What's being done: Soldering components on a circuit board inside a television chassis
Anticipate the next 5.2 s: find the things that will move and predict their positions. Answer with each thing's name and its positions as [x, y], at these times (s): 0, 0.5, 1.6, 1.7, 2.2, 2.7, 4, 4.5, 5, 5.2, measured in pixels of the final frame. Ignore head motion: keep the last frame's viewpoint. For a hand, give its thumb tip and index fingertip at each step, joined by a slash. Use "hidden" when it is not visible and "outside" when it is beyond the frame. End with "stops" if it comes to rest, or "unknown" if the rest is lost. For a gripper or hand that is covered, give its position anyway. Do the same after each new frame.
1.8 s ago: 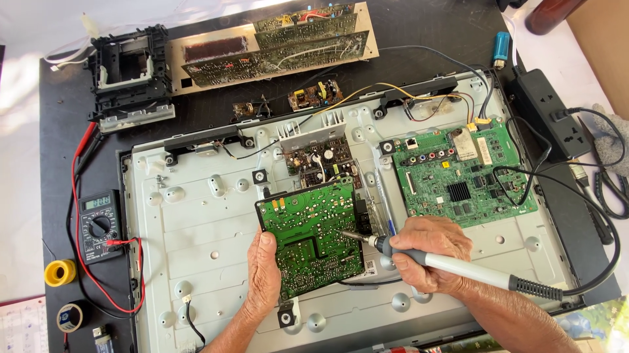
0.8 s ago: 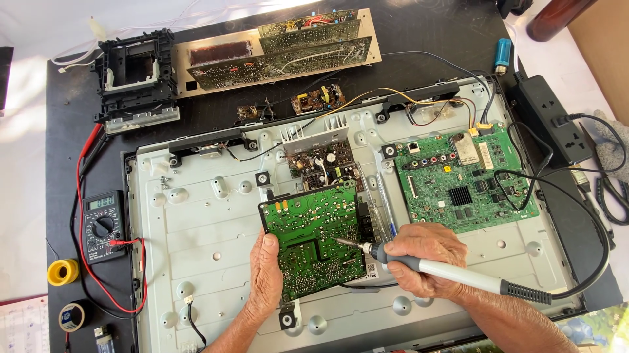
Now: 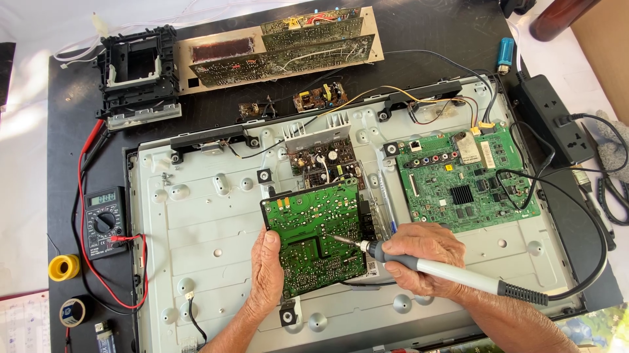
left hand: [271, 235]/[272, 214] [271, 234]/[275, 212] [270, 234]/[275, 213] [270, 235]/[274, 212] [271, 237]/[270, 217] [271, 234]/[279, 209] [270, 236]/[270, 219] [270, 234]/[271, 217] [266, 235]/[261, 228] [264, 235]/[258, 229]

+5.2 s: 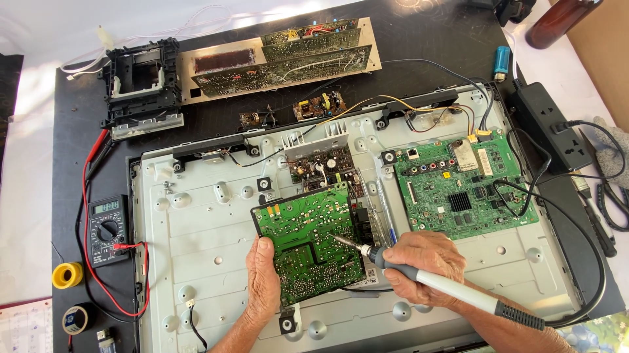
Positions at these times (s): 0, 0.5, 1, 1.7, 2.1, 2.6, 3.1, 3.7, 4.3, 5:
green circuit board with soldered underside: [311, 245] [309, 243] [313, 246] [310, 244] [310, 241] [309, 242] [308, 240] [297, 231] [263, 215] [280, 211]
white and grey soldering iron: [436, 281] [415, 297] [409, 296] [427, 285] [438, 282] [431, 282] [431, 279] [461, 241] [489, 239] [457, 241]
left hand: [265, 243]/[259, 237] [265, 242]/[259, 239] [270, 245]/[271, 225] [267, 245]/[260, 232] [277, 243]/[279, 218] [290, 238]/[285, 214] [292, 241]/[284, 223] [275, 241]/[267, 224] [237, 230]/[233, 208] [255, 227]/[247, 207]
right hand: [390, 271]/[390, 254] [368, 308]/[371, 271] [369, 313]/[361, 272] [375, 283]/[378, 258] [387, 275]/[387, 257] [382, 276]/[381, 260] [381, 272]/[382, 256] [411, 238]/[419, 216] [448, 239]/[445, 217] [398, 233]/[398, 216]

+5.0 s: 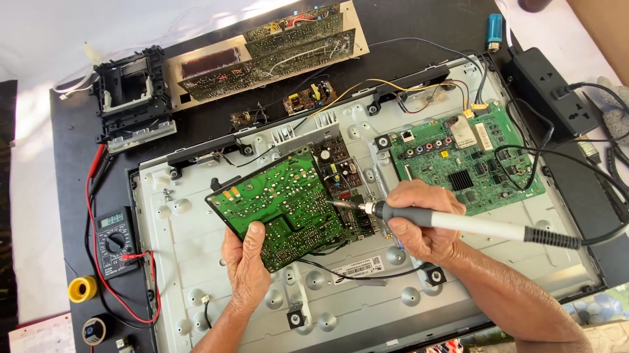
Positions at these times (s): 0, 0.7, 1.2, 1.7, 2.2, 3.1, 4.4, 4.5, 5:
white and grey soldering iron: [454, 222] [433, 235] [431, 236] [423, 245] [422, 248] [412, 249] stops
left hand: [254, 227]/[245, 208] [260, 227]/[258, 207] [256, 229]/[251, 210] [244, 228]/[240, 229] stops
right hand: [393, 219]/[392, 202] [375, 226]/[378, 207] [374, 226]/[379, 207] [367, 230]/[373, 212] [367, 240]/[370, 218] [359, 244]/[361, 220] [360, 239]/[365, 219] [358, 239]/[364, 219] [355, 239]/[361, 219]

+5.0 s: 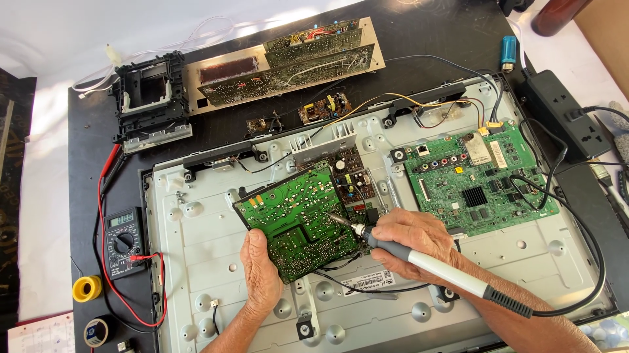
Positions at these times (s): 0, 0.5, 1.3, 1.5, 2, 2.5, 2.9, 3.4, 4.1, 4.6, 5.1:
left hand: [254, 236]/[250, 236] [254, 237]/[250, 236] [254, 236]/[264, 220] [254, 235]/[270, 219] [253, 235]/[272, 216] [253, 236]/[273, 217] [254, 234]/[275, 222] [254, 235]/[272, 214] [252, 235]/[271, 215] stops
right hand: [372, 251]/[379, 231] [373, 255]/[379, 231] [375, 254]/[380, 233] [376, 253]/[382, 233] [381, 263]/[384, 237] [378, 260]/[382, 237] [379, 258]/[383, 236] [377, 263]/[380, 239] stops

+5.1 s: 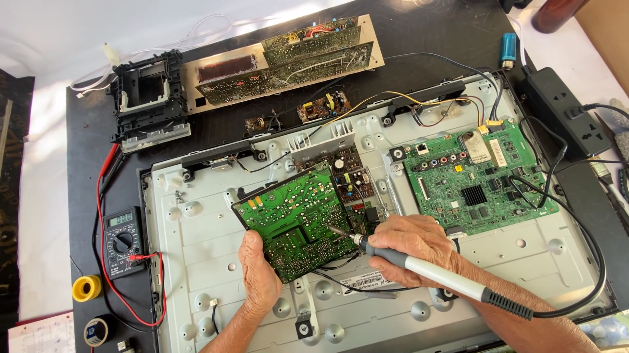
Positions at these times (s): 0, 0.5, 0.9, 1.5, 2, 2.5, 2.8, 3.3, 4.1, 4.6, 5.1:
left hand: [251, 234]/[272, 219] [248, 235]/[267, 212] [247, 234]/[267, 211] [245, 233]/[263, 209] [247, 232]/[268, 211] stops

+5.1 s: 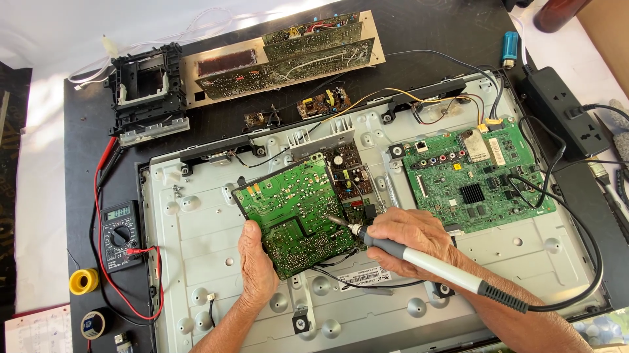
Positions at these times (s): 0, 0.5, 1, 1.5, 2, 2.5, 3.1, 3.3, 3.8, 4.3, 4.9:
white and grey soldering iron: [423, 261] [418, 259] [418, 260] [415, 259] [429, 258] [427, 256] [437, 252] [435, 249] [429, 250] [431, 250] [427, 245]
left hand: [251, 225]/[267, 209] [251, 225]/[269, 209] [250, 225]/[268, 209] [250, 227]/[263, 210] [247, 225]/[264, 205] [249, 227]/[252, 214] [253, 225]/[248, 222] stops
right hand: [367, 251]/[374, 228] [364, 250]/[370, 228] [363, 250]/[370, 227] [362, 248]/[369, 227] [373, 244]/[380, 222] [372, 243]/[378, 223] [382, 238]/[387, 223] [381, 235]/[384, 222] [376, 235]/[379, 221] stops

